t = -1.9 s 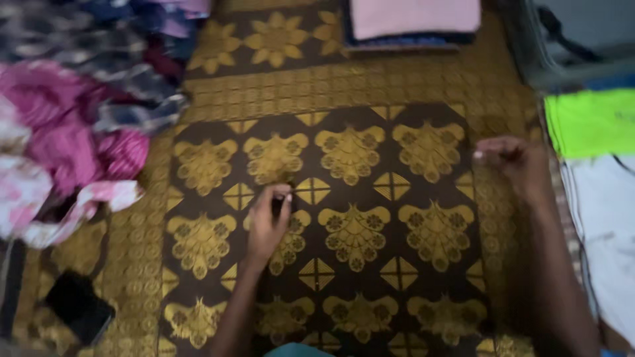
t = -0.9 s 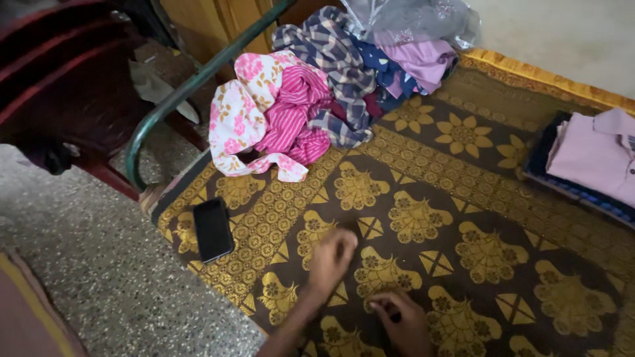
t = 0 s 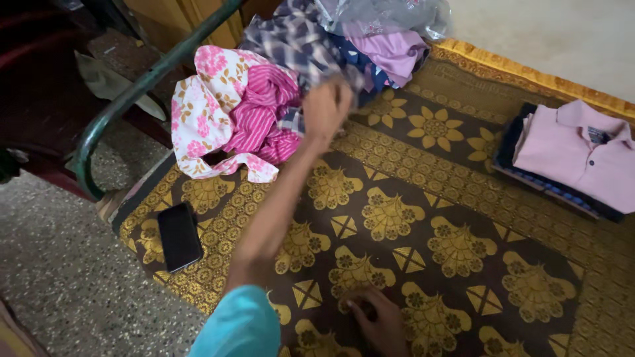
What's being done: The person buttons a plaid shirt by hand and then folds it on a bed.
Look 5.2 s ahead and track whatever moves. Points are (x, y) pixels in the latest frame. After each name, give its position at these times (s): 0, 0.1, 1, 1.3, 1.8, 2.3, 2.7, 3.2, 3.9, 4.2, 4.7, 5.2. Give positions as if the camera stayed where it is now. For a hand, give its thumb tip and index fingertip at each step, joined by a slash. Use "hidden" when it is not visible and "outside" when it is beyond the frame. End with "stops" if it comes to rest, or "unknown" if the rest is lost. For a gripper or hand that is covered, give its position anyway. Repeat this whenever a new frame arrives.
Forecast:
navy plaid shirt: (303, 55) (317, 85) (321, 222) (313, 218) (310, 217) (403, 245) (437, 275) (413, 254) (419, 263) (435, 269) (448, 278) (510, 318)
white floral garment: (205, 114) (208, 114) (193, 215) (193, 215) (193, 215) (242, 216) (223, 209) (242, 183) (264, 155) stops
pink striped garment: (266, 111) (265, 121) hidden hidden hidden (311, 160) (311, 160) (302, 157) (335, 142) stops
left hand: (347, 83)/(340, 98) (367, 152)/(365, 173) (301, 284)/(300, 282) (251, 279)/(224, 260) (213, 279)/(166, 272) (314, 264)/(284, 235) (253, 247)/(211, 235) (289, 220)/(264, 182) (322, 233)/(316, 206) (365, 246)/(361, 235) (393, 235)/(388, 220) outside
right hand: (353, 302)/(353, 294) (358, 298)/(356, 288) (427, 322)/(431, 314) (328, 287)/(331, 254) (319, 286)/(324, 252) (509, 301)/(508, 294) outside (455, 323)/(456, 324) outside outside outside outside

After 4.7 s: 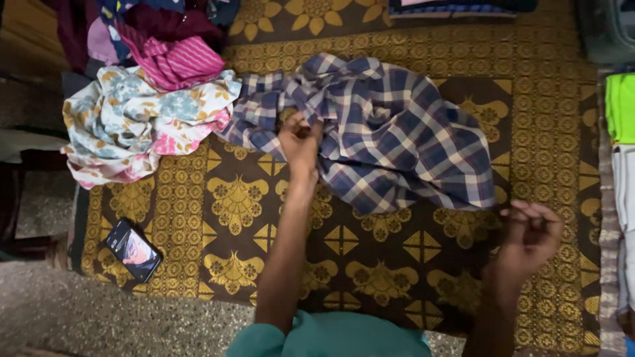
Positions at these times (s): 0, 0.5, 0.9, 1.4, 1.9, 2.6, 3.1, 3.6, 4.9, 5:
navy plaid shirt: (382, 134) (430, 142) (439, 156) (455, 172) (411, 189) (385, 233) (378, 237) (425, 238) (394, 212) (399, 212)
left hand: (322, 123)/(310, 112) (444, 217)/(460, 202) (394, 174)/(395, 163) (416, 191)/(417, 164) (307, 163)/(300, 154) (313, 290)/(317, 254) (330, 295)/(326, 260) (287, 253)/(283, 247) (360, 260)/(347, 252) (355, 253)/(350, 257)
right hand: (519, 211)/(529, 210) (466, 201)/(472, 182) (510, 204)/(517, 203) (546, 226)/(563, 211) (558, 182)/(585, 171) (482, 292)/(472, 277) (421, 262)/(421, 234) (584, 251)/(585, 244) (468, 287)/(480, 290) (490, 286)/(494, 289)

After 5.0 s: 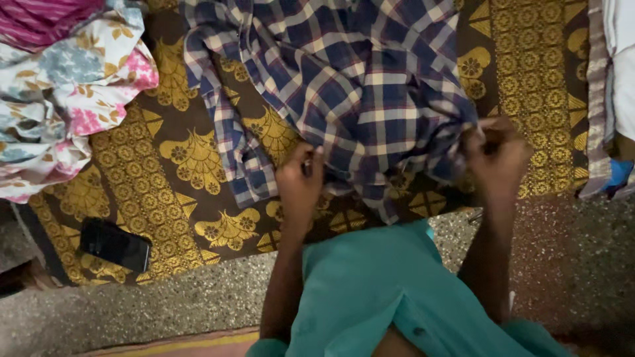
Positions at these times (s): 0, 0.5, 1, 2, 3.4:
navy plaid shirt: (352, 84) (332, 94) (323, 92) (322, 83) (352, 87)
left hand: (319, 150)/(316, 155) (259, 166)/(261, 159) (275, 156)/(273, 155) (290, 155)/(277, 145) (289, 169)/(273, 152)
right hand: (467, 129)/(471, 131) (412, 118)/(415, 100) (362, 171)/(365, 156) (439, 106)/(440, 103) (371, 177)/(379, 170)

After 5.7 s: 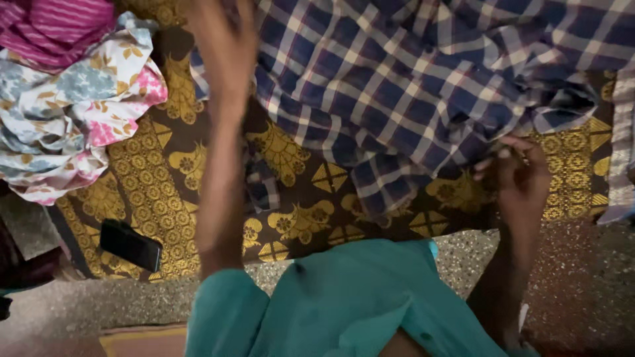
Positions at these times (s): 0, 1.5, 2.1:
navy plaid shirt: (397, 84) (356, 96) (354, 100)
right hand: (502, 148)/(501, 142) (367, 208)/(361, 201) (512, 148)/(528, 131)

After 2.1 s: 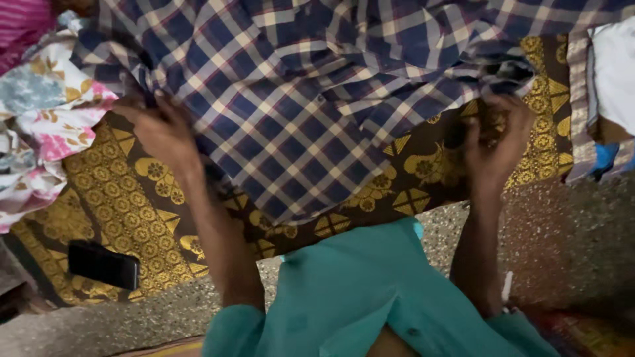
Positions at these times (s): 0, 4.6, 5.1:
navy plaid shirt: (317, 84) hidden (317, 68)
right hand: (476, 119)/(490, 101) (482, 144)/(486, 139) (444, 129)/(453, 121)

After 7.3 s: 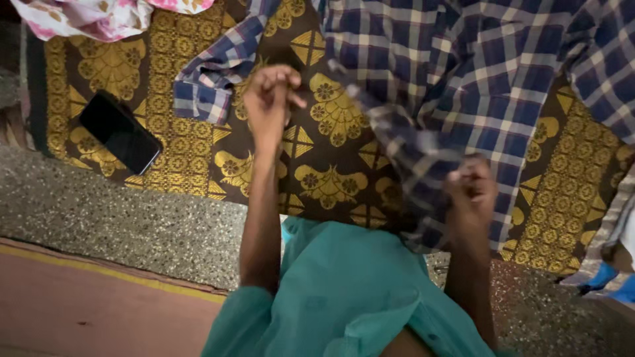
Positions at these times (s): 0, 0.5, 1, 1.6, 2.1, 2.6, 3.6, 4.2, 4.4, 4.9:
navy plaid shirt: (446, 89) (473, 97) (445, 100) (436, 88) (432, 71) (432, 56) (439, 110) (427, 121) (429, 122) (449, 108)
left hand: (282, 77)/(289, 70) outside outside (319, 6)/outside unknown
right hand: (449, 175)/(458, 181) (514, 202)/(520, 164) (360, 229)/(360, 222) (411, 176)/(405, 171) outside outside (542, 103)/(548, 97) (559, 114)/(562, 115) (575, 114)/(573, 114) outside

